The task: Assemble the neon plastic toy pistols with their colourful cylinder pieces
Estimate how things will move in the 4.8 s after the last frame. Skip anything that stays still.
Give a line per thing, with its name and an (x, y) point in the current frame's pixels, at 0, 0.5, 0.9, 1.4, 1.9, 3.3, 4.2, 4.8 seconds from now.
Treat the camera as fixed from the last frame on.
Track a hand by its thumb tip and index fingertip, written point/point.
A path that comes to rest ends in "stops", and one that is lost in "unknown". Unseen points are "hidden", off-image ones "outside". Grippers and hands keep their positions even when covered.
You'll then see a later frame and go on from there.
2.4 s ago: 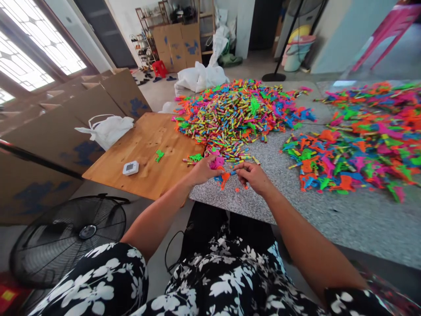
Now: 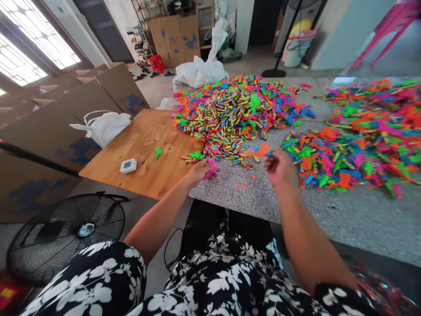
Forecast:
yellow cylinder piece: hidden hidden (241, 162) (229, 166) (228, 168) (226, 172) hidden hidden
yellow cylinder piece: hidden hidden hidden hidden hidden hidden (255, 156) (244, 159)
right hand: (269, 153)/(268, 155) (244, 166)/(245, 162) (236, 165)/(238, 168) (227, 169)/(229, 166) (228, 172)/(223, 168) (227, 174)/(221, 171) (254, 161)/(259, 157) (240, 159)/(244, 159)

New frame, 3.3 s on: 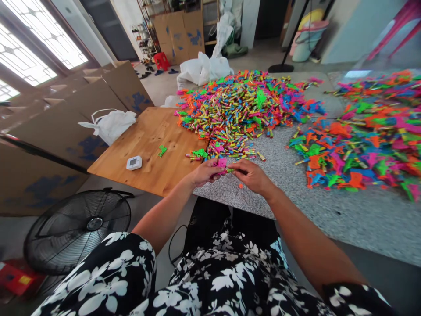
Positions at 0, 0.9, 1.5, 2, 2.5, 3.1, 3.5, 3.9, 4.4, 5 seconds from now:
green toy pistol: (201, 154) (203, 151) (205, 150) (225, 171) (224, 180) (232, 182) hidden hidden hidden hidden
yellow cylinder piece: hidden (260, 154) (249, 157) (234, 161) (232, 173) (245, 179) hidden hidden hidden hidden
pink toy pistol: hidden hidden hidden hidden hidden hidden hidden hidden (214, 141) (227, 151)
right hand: (232, 172)/(226, 169) (259, 159)/(265, 155) (244, 156)/(249, 157) (231, 162)/(233, 162) (231, 177)/(232, 175) (243, 179)/(245, 179) (253, 157)/(256, 151) (238, 164)/(242, 160) (241, 168)/(242, 168) (240, 158)/(239, 156)

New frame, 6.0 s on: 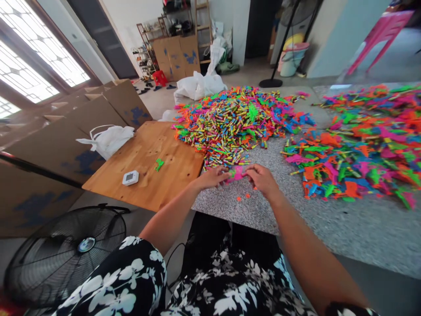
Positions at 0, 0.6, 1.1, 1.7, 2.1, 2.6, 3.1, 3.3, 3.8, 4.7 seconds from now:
blue toy pistol: hidden hidden hidden (217, 165) (220, 167) (220, 169) (221, 171) (224, 174) (283, 143) hidden
yellow cylinder piece: hidden (233, 175) (229, 181) (228, 167) (233, 166) (233, 169) (232, 176) (234, 181) (286, 153) hidden
yellow cylinder piece: hidden hidden hidden (226, 184) (226, 184) (226, 184) (226, 184) (226, 184) (226, 184) (223, 174)
left hand: (228, 172)/(227, 174) (207, 155)/(207, 145) unknown
right hand: (249, 170)/(249, 170) (238, 180)/(238, 177) (232, 182)/(232, 180) (227, 169)/(227, 167) (233, 169)/(231, 167) (236, 170)/(233, 170) (232, 179)/(230, 180) (234, 183)/(231, 185) (274, 156)/(271, 161) (224, 175)/(226, 173)

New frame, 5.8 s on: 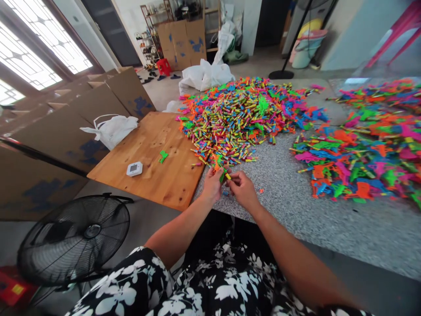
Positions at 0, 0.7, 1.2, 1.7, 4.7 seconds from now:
blue cylinder piece: (226, 193) (224, 192) (236, 174) (240, 162) hidden
orange toy pistol: hidden hidden (187, 142) (225, 171) hidden
heap of pistols and cylinders: (241, 114) (241, 114) (241, 114) (241, 114) (240, 130)
left hand: (225, 168)/(223, 168) (208, 149)/(198, 147) (196, 145)/(192, 140) (223, 181)/(231, 161) (207, 120)/(208, 120)
right hand: (225, 181)/(230, 180) (225, 195)/(224, 191) (233, 173)/(236, 173) (236, 161)/(239, 164) (251, 179)/(252, 171)

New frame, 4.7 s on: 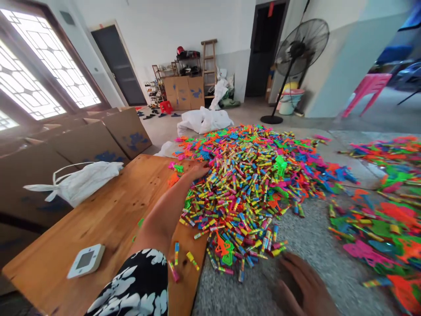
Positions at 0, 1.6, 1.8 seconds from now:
heap of pistols and cylinders: (247, 180) (247, 191) (249, 189)
left hand: (208, 170)/(208, 169) (223, 247)/(209, 221) (188, 265)/(175, 236)
right hand: (281, 281)/(278, 261) (247, 208)/(251, 195) (259, 302)/(271, 260)

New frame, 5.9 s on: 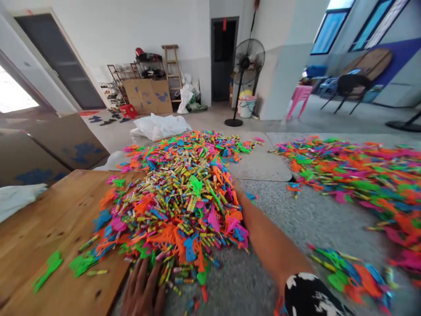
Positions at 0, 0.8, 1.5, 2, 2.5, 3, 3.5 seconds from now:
heap of pistols and cylinders: (181, 193) (166, 202) (171, 208) (173, 203) stops
bunch of assembled toy pistols: (349, 274) (349, 274) (370, 277) hidden hidden hidden hidden
blue toy pistol: hidden hidden hidden hidden (235, 272) (215, 286) outside
pink cylinder piece: hidden hidden hidden hidden (256, 255) outside outside
left hand: (158, 287)/(161, 260) (136, 284)/(136, 265) outside/(174, 292) (186, 299)/(182, 267) (241, 288)/(235, 262) (224, 297)/(220, 282) outside
right hand: (218, 178)/(218, 173) (140, 211)/(147, 197) (304, 268)/(301, 248) (301, 239)/(293, 232) (263, 262)/(259, 258) outside outside

